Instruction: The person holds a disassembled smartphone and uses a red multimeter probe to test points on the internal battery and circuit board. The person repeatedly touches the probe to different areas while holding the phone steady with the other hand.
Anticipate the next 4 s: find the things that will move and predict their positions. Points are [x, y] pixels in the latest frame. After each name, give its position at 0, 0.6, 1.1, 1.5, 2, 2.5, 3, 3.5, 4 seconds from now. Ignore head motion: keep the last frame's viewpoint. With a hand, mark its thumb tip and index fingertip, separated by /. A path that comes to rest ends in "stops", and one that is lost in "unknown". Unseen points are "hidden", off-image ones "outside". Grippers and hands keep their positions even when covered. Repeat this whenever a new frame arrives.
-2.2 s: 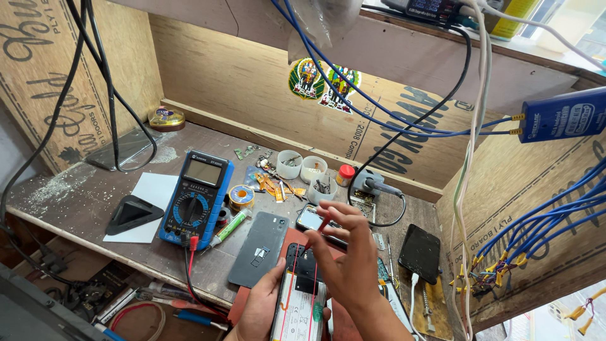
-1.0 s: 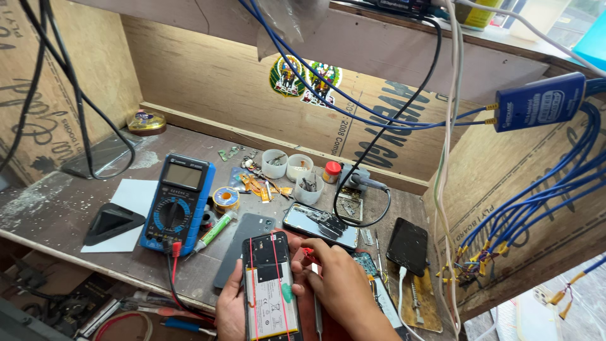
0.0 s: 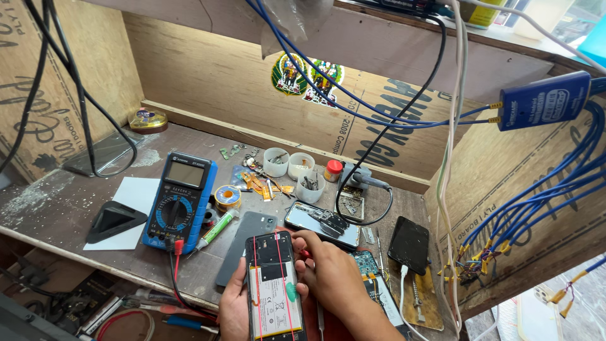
opened smartphone with white battery and red rubber bands: [274, 291] [288, 295] stops
red precision screwdriver: [306, 253] [335, 244] [303, 242] [300, 243] [319, 226] [292, 244] [302, 237] [315, 230] [300, 235]
left hand: [241, 256]/[286, 241] [267, 252]/[313, 251] [274, 259]/[312, 261] [271, 259]/[310, 263] [266, 258]/[308, 258] [270, 260]/[305, 265] [270, 261]/[310, 263] [264, 259]/[304, 256] [270, 258]/[310, 260]
right hand: [302, 267]/[297, 238] [323, 250]/[343, 233] [301, 250]/[312, 233] [299, 248]/[306, 240] [319, 233]/[308, 209] [290, 249]/[287, 236] [290, 247]/[304, 223] [318, 242]/[305, 211] [291, 251]/[291, 227]

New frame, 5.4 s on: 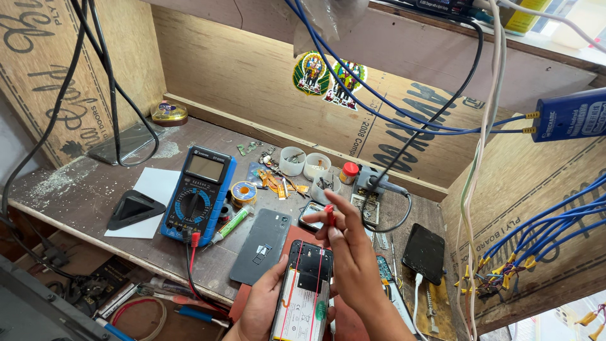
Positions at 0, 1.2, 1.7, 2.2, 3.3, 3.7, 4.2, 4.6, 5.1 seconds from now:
opened smartphone with white battery and red rubber bands: [303, 296] [301, 297] [301, 296] [301, 298] [304, 300] [305, 300] [291, 289] stops
red precision screwdriver: [329, 220] [322, 229] [322, 228] [312, 227] [318, 228] [318, 229] [360, 231] [330, 256] [323, 249]
left hand: [284, 256]/[323, 255] [285, 256]/[320, 250] [287, 258]/[322, 256] [287, 258]/[324, 259] [289, 258]/[328, 262] [291, 257]/[331, 266] [261, 254]/[300, 237] [256, 252]/[299, 237] [258, 246]/[304, 236]
right hand: [333, 231]/[327, 196] [323, 230]/[337, 208] [323, 230]/[337, 207] [317, 231]/[322, 202] [315, 222]/[333, 206] [321, 221]/[331, 206] [362, 246]/[367, 214] [326, 270]/[324, 242] [322, 261]/[324, 234]

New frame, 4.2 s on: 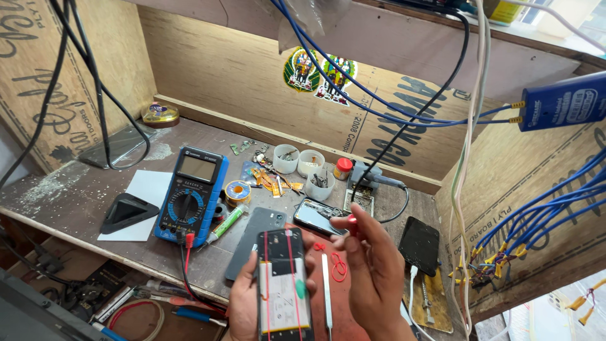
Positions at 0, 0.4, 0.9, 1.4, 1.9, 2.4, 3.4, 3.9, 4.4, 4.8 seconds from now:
opened smartphone with white battery and red rubber bands: [284, 286] [280, 284] [283, 283] [282, 268] [284, 271] stops
red precision screwdriver: [350, 225] [323, 252] [316, 245] [315, 306] [309, 318] [310, 314] [332, 289] [332, 293] [322, 311] [325, 311]
left hand: [253, 253]/[292, 234] [248, 250]/[291, 234] [250, 245]/[296, 233] [248, 238]/[298, 229] [249, 240]/[293, 232] stops
right hand: [352, 240]/[356, 208] [319, 266]/[317, 238] [316, 256]/[317, 230] [308, 317]/[331, 299] [310, 317]/[321, 311] [307, 317]/[321, 307] [330, 286]/[361, 254] [321, 299]/[354, 265] [333, 311]/[352, 287] [323, 302]/[354, 283]

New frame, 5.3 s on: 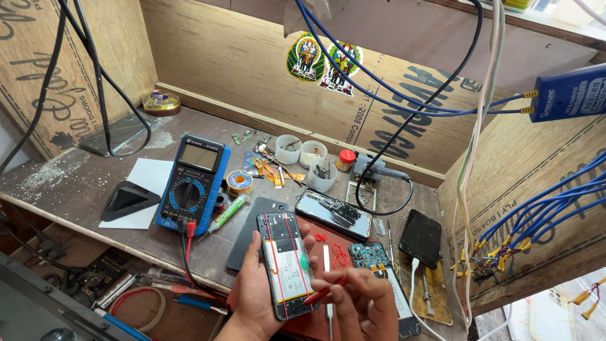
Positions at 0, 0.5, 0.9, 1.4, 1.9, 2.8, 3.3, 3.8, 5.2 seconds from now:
opened smartphone with white battery and red rubber bands: [287, 264] [286, 264] [277, 257] [276, 248] [281, 243] [287, 245] stops
red precision screwdriver: [325, 291] [327, 279] [337, 236] [318, 242] [328, 240] [294, 288] [295, 280] [307, 255] [299, 262]
left hand: [253, 232]/[295, 224] [252, 233]/[294, 224] [240, 239]/[279, 212] [237, 232]/[276, 209] [252, 234]/[286, 211] [262, 236]/[302, 225] [264, 239]/[305, 235] [265, 237]/[301, 234] [262, 237]/[300, 230]
right hand: [340, 291]/[351, 276] [320, 288]/[350, 253] [336, 245]/[349, 202] [312, 258]/[314, 227] [326, 253]/[341, 222] [291, 289]/[311, 278] [293, 286]/[301, 276] [307, 256]/[333, 218] [281, 276]/[304, 244]

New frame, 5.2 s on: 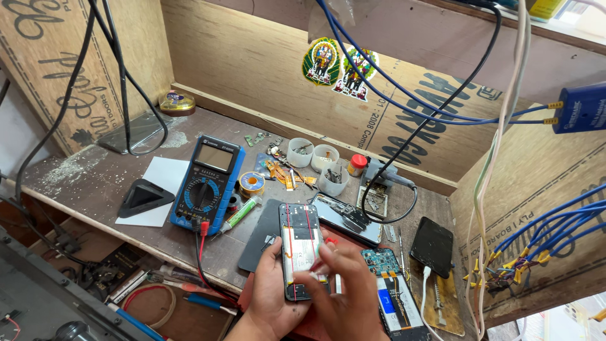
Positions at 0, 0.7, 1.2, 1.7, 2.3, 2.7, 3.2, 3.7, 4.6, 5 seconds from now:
red precision screwdriver: [317, 265] [316, 265] [316, 265] [355, 248] [332, 244] [359, 258] [308, 285] [300, 292] [305, 289] [304, 286]
left hand: [280, 239]/[318, 234] [282, 240]/[319, 233] [281, 241]/[319, 233] [264, 239]/[300, 214] [267, 240]/[307, 218] [271, 238]/[307, 220] [274, 241]/[314, 231] [275, 238]/[315, 229] [274, 236]/[314, 228] [273, 242]/[311, 232]
right hand: [299, 278]/[323, 248] [307, 266]/[326, 251] [305, 267]/[321, 252] [349, 252]/[363, 237] [325, 256]/[331, 228] [338, 272]/[364, 250] [297, 301]/[319, 279] [296, 300]/[306, 285] [297, 301]/[309, 281] [293, 298]/[317, 266]

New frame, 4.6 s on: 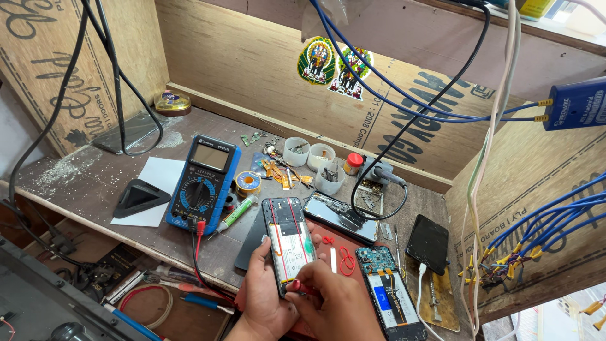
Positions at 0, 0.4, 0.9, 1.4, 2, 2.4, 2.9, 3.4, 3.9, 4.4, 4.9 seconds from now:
red precision screwdriver: [299, 287] [299, 284] [314, 287] [314, 287] [309, 284] [323, 265] [303, 281] [318, 280] [349, 279] [336, 289] [333, 290]
right hand: [291, 299]/[304, 279] [288, 296]/[311, 264] [291, 296]/[320, 274] [290, 298]/[319, 277] [296, 298]/[310, 279] [312, 278]/[319, 245] [293, 296]/[298, 263] [311, 281]/[334, 257] [329, 292]/[350, 267] [317, 300]/[339, 278] [319, 300]/[337, 280]

